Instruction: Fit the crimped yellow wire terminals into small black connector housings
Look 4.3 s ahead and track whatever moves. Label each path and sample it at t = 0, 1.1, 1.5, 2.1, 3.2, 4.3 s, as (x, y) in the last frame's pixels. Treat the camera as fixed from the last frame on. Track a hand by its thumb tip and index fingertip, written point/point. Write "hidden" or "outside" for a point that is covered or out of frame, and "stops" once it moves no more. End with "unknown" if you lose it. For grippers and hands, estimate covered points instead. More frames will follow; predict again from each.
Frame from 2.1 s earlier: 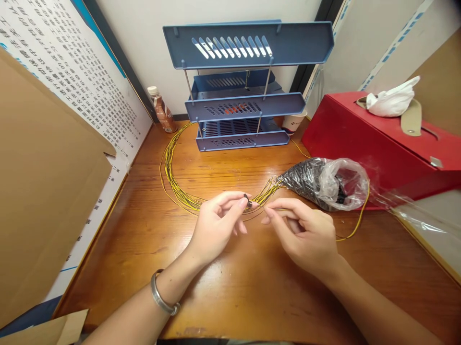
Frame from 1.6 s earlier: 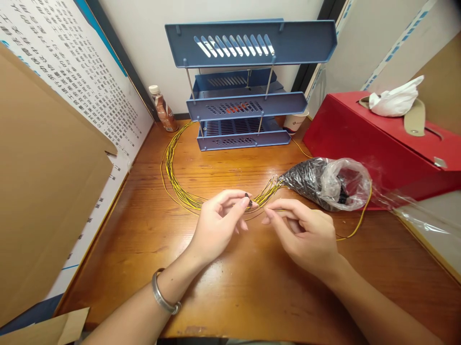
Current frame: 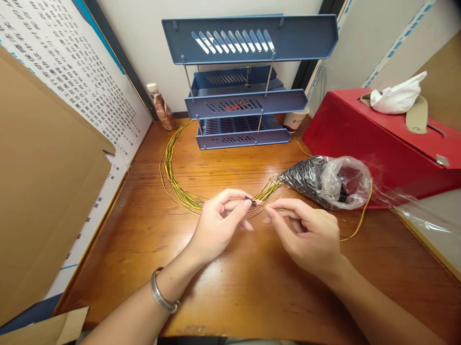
small black connector housing: (251, 200) (244, 208) hidden hidden hidden (244, 210)
yellow and black wire pair: (360, 223) (359, 221) (358, 222) (357, 231) (367, 242) (365, 242)
left hand: (254, 201)/(251, 201) (259, 210)/(259, 215) (261, 216)/(260, 226) (255, 210)/(253, 220) (260, 214)/(261, 225) (258, 210)/(259, 214)
right hand: (271, 210)/(268, 209) (266, 212)/(265, 212) (258, 226)/(263, 201) (256, 224)/(254, 194) (267, 217)/(266, 223) (268, 211)/(267, 217)

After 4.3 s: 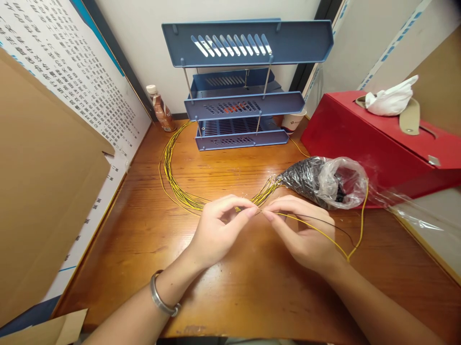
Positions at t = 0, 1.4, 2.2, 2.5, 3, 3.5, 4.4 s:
left hand: (256, 210)/(258, 214) (255, 210)/(258, 218) (255, 212)/(258, 217) (255, 211)/(258, 218) (254, 209)/(257, 221) (256, 211)/(259, 203) (253, 209)/(256, 221)

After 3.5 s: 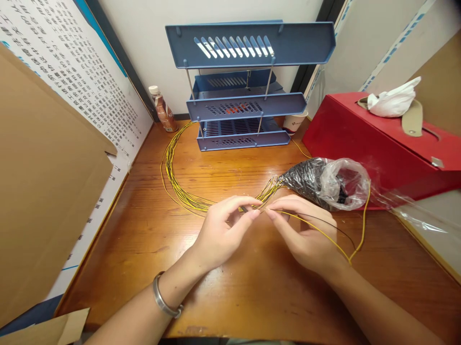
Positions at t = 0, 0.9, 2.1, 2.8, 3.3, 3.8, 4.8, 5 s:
left hand: (258, 212)/(261, 204) (256, 210)/(258, 222) (257, 213)/(259, 217) (254, 211)/(255, 223) (249, 202)/(249, 210) (257, 208)/(252, 216) (257, 211)/(260, 208) (257, 210)/(260, 209)

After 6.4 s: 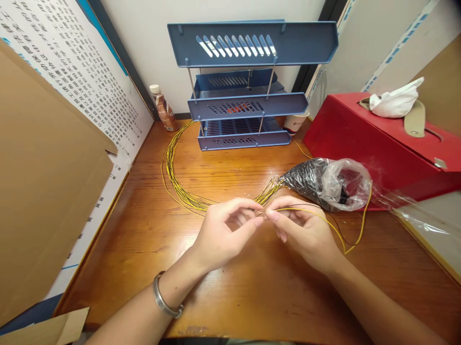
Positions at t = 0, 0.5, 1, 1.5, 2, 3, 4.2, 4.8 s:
left hand: (263, 220)/(263, 213) (260, 215)/(261, 221) (259, 214)/(259, 225) (260, 215)/(261, 227) (258, 209)/(258, 227) (258, 216)/(261, 221) (255, 208)/(255, 223) (252, 206)/(260, 206)

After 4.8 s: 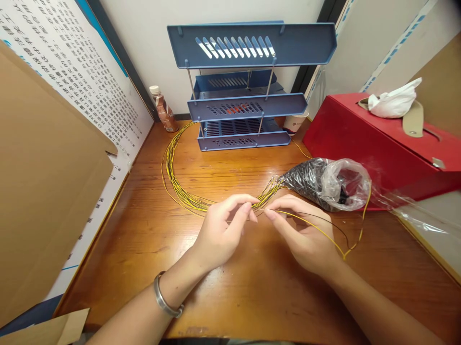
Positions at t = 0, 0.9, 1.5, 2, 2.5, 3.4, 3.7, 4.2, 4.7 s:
left hand: (251, 206)/(259, 206) (254, 218)/(259, 222) (259, 216)/(260, 232) (253, 225)/(259, 224) (257, 227)/(260, 219) (252, 214)/(258, 212) (253, 214)/(258, 217) (250, 203)/(247, 216) (248, 201)/(244, 217)
right hand: (268, 209)/(266, 213) (263, 214)/(261, 219) (280, 202)/(276, 207) (274, 204)/(270, 210) (267, 209)/(263, 213) (259, 212)/(257, 215) (262, 210)/(260, 215) (257, 205)/(256, 208) (256, 205)/(254, 207)

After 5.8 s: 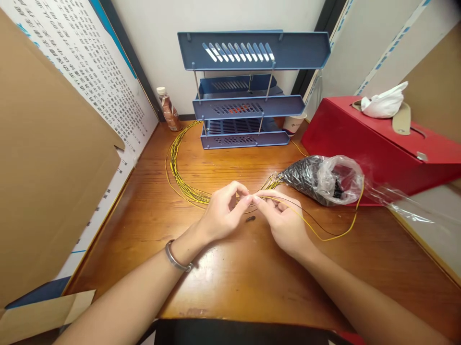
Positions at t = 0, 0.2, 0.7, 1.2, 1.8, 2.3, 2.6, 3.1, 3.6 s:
left hand: (253, 196)/(248, 202) (251, 194)/(248, 204) (250, 192)/(242, 210) (237, 183)/(237, 215) (250, 198)/(251, 202) (250, 194)/(246, 207) (251, 191)/(239, 209) (249, 191)/(234, 216) (257, 200)/(250, 202)

